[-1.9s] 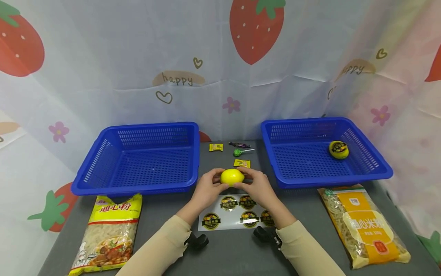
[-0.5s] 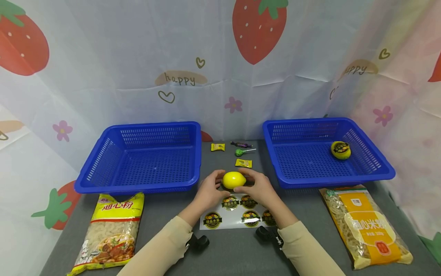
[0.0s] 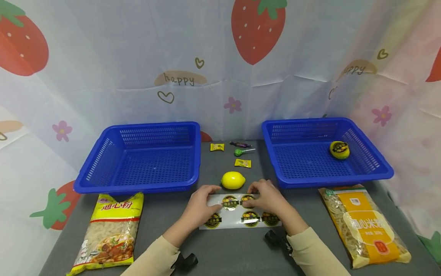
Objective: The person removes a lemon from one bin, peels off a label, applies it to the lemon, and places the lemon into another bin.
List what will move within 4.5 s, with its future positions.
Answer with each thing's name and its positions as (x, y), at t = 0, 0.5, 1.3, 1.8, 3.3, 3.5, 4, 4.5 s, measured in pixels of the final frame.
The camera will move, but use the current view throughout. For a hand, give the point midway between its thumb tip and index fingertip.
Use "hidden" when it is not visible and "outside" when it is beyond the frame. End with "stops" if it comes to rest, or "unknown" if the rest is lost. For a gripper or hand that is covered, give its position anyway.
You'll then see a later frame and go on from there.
yellow lemon: (233, 180) (233, 180) (233, 180) (233, 180) (231, 180) (232, 179) (238, 190) (235, 197)
round black and gold label: (213, 220) (214, 215) (215, 217) (217, 216) (221, 202) (222, 202) stops
left hand: (219, 193) (212, 204) (211, 209) (211, 209) (221, 198) (221, 196) (222, 192) (222, 191)
right hand: (241, 195) (244, 192) (244, 191) (243, 193) (224, 178) (225, 176) (231, 179) (228, 185)

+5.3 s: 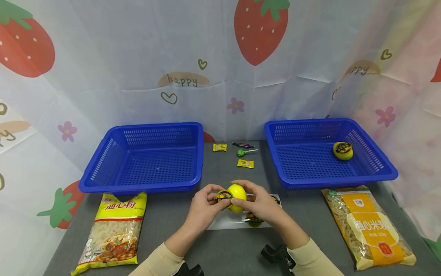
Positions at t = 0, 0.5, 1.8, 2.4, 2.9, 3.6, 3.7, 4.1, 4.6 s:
round black and gold label: (224, 197) (227, 198) (230, 199) (233, 199) (236, 200) (238, 201) stops
right hand: (229, 187) (231, 188) (233, 188) (235, 188) (236, 189) (238, 188) (239, 188) (239, 185) (254, 172)

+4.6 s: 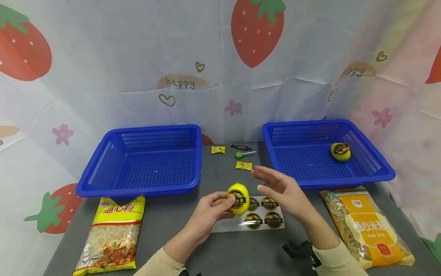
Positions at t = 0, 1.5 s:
yellow lemon: (238, 199) (262, 191)
round black and gold label: (237, 199) (262, 185)
left hand: (232, 193) (257, 183)
right hand: (253, 174) (364, 164)

